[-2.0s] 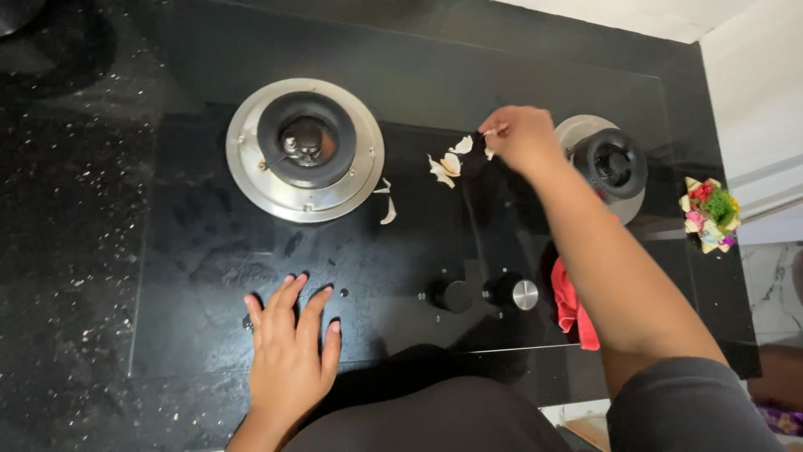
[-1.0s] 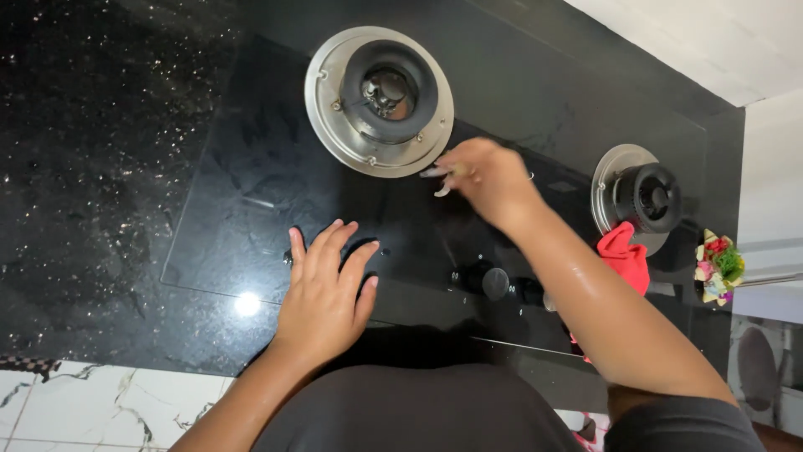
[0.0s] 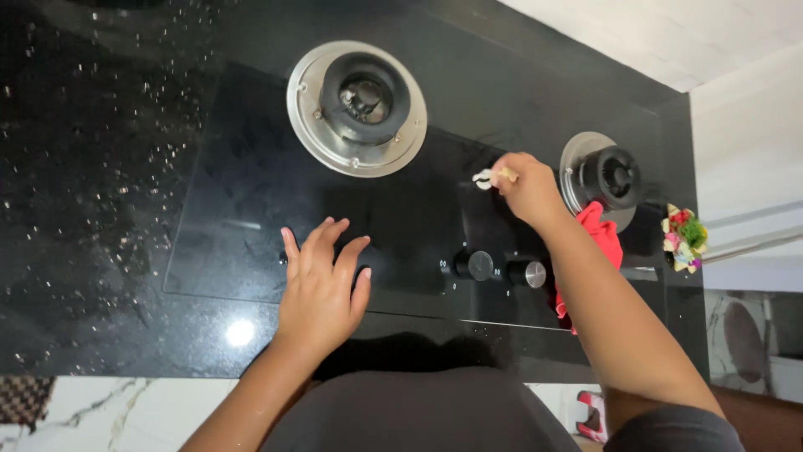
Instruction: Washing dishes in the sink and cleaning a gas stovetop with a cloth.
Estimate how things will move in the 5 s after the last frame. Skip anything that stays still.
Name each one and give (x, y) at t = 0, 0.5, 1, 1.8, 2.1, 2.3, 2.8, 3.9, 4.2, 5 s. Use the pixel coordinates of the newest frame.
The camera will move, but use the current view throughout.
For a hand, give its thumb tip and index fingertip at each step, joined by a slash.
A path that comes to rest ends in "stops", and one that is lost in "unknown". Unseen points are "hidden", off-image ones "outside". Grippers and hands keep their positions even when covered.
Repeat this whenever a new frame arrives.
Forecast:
white garlic peels: (493, 177) (608, 305) outside (601, 380) (556, 339) (529, 315) (506, 272) hidden hidden hidden
red cloth: (598, 245) (598, 245) (598, 245) (598, 245) (598, 245) (598, 245) (598, 245) (598, 245) (598, 245) (595, 265)
left hand: (366, 272)/(364, 240) (392, 329)/(407, 302) (587, 418)/(598, 411) (751, 435)/(773, 432) (685, 397)/(687, 376) (649, 376)/(642, 356) (624, 383)/(610, 356) (729, 409)/(734, 400) outside outside
right hand: (500, 176)/(497, 174) (608, 310)/(608, 308) outside (613, 395)/(609, 387) (566, 346)/(566, 344) (537, 320)/(536, 320) (518, 282)/(515, 278) (634, 328)/(629, 315) (670, 337)/(673, 337) (776, 255)/(760, 249)

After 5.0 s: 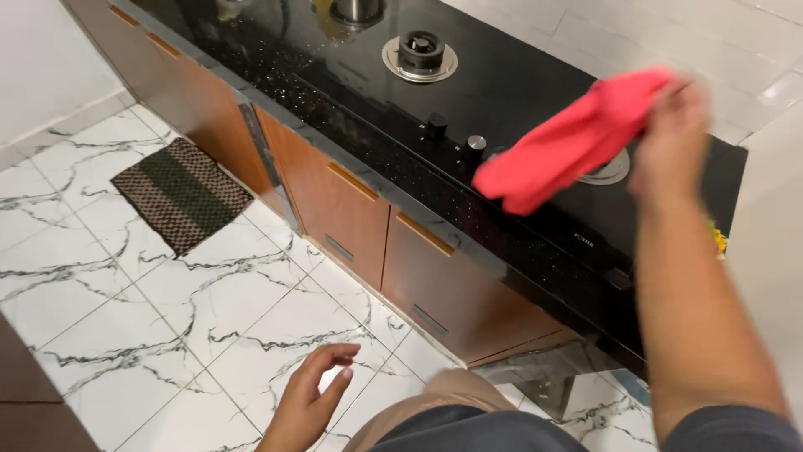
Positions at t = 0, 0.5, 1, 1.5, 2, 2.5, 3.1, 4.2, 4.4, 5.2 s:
red cloth: (577, 138) (557, 183) (480, 144) (536, 262) (494, 220) (529, 163) (464, 133) (468, 230) (504, 200) (494, 187)
left hand: (355, 369)/(360, 349) (372, 251)/(379, 239) (353, 211)/(360, 207) (359, 127)/(371, 119) (384, 144)/(397, 124) (387, 156)/(402, 131) (387, 152)/(401, 124) (393, 144)/(404, 116) stops
right hand: (666, 88)/(658, 88) (605, 93)/(606, 90) (463, 113)/(479, 90) (542, 215)/(552, 201) (494, 186)/(509, 163) (533, 109)/(556, 98) (445, 98)/(448, 81) (492, 184)/(489, 187) (540, 129)/(539, 135) (493, 145)/(501, 137)

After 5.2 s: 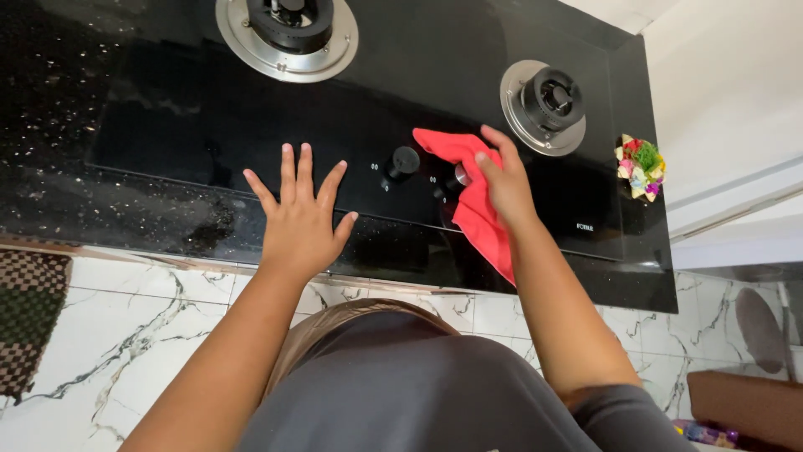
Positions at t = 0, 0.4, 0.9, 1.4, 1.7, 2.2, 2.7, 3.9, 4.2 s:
red cloth: (477, 195) (481, 201) (420, 178) (414, 176) (416, 166) (521, 171) (505, 197) (553, 210) (552, 154)
left hand: (354, 214)/(339, 163) (355, 216)/(339, 164) (352, 219)/(336, 164) (352, 221)/(337, 165) (353, 221)/(338, 165) (350, 212)/(336, 161) (330, 197)/(320, 151) (511, 242)/(539, 223) (517, 233)/(533, 202)
right hand: (476, 158)/(476, 137) (479, 146)/(479, 137) (395, 172)/(392, 148) (395, 164)/(390, 150) (405, 149)/(404, 136) (547, 93)/(554, 82) (483, 195)/(508, 171) (535, 197)/(578, 171) (547, 138)/(579, 120)

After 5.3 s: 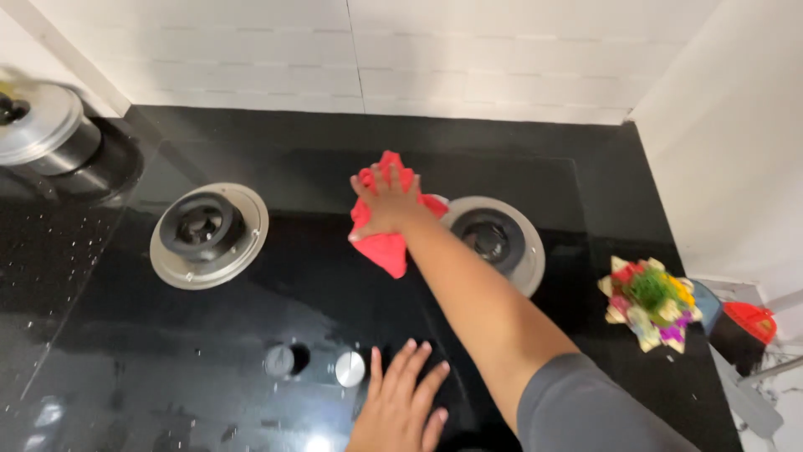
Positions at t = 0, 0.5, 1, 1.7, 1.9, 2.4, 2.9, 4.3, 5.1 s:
red cloth: (389, 216) (450, 314) (520, 332) (423, 200) (409, 249) (550, 317) (486, 356) (435, 251) (549, 278)
right hand: (355, 242)/(355, 177) (421, 323)/(421, 268) (480, 333)/(497, 278) (397, 194)/(430, 162) (385, 247)/(403, 206) (513, 310)/(531, 270) (469, 354)/(479, 308) (454, 247)/(435, 263) (541, 267)/(547, 246)

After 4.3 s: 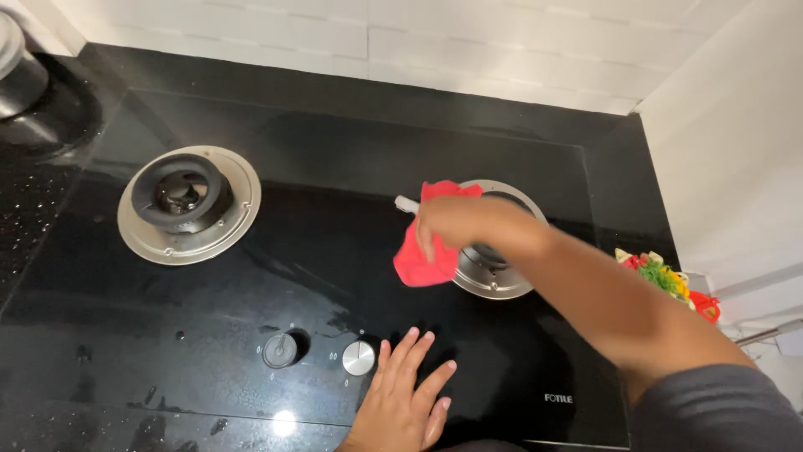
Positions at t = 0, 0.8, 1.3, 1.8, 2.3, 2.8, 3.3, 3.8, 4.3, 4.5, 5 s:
red cloth: (432, 239) (542, 272) (435, 265) (383, 263) (590, 400) (584, 374) (546, 278) (557, 192) (516, 174) (542, 217) (513, 339)
left hand: (444, 403)/(448, 363) (447, 394)/(449, 351) (447, 396)/(451, 352) (453, 406)/(453, 357) (442, 389)/(442, 350) (458, 401)/(458, 357) (459, 408)/(459, 359) (457, 401)/(451, 346) (458, 400)/(457, 349) (452, 394)/(451, 347) (504, 276)/(485, 190)
right hand: (451, 236)/(431, 251) (535, 261)/(542, 240) (419, 262)/(424, 230) (375, 277)/(356, 246) (561, 407)/(558, 365) (545, 363)/(572, 318) (523, 265)/(551, 233) (537, 175)/(562, 154) (507, 182)/(493, 165) (524, 209)/(515, 191) (486, 335)/(484, 301)

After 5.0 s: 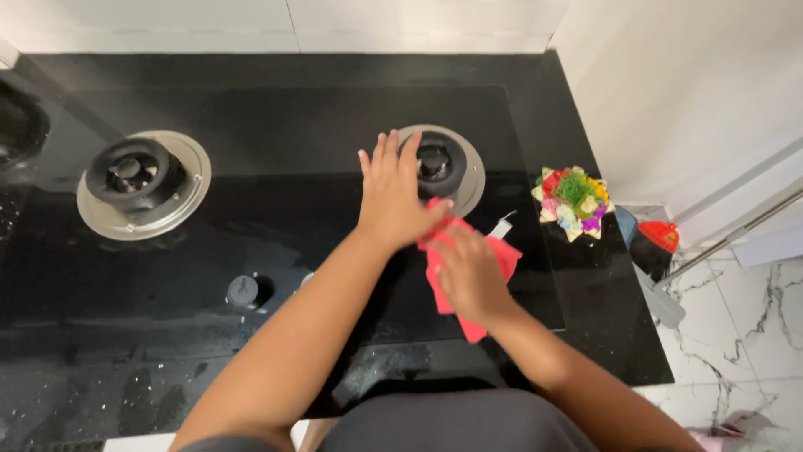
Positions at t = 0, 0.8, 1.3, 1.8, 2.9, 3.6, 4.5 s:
red cloth: (465, 266) (454, 280) (486, 246) (503, 270) (499, 235) (506, 250) (525, 287)
black burner ring with brass underside: (435, 162) (439, 157) (455, 218) (462, 285) (468, 243) (472, 228) (423, 235)
left hand: (446, 208)/(415, 131) (453, 202)/(416, 104) (458, 286)/(450, 197) (458, 291)/(450, 249) (457, 210)/(480, 250) (446, 205)/(464, 245) (397, 228)/(400, 251)
right hand: (443, 268)/(435, 236) (443, 275)/(432, 256) (505, 242)/(503, 199) (507, 250)/(510, 226) (495, 228)/(503, 201) (494, 235)/(496, 206) (531, 276)/(504, 253)

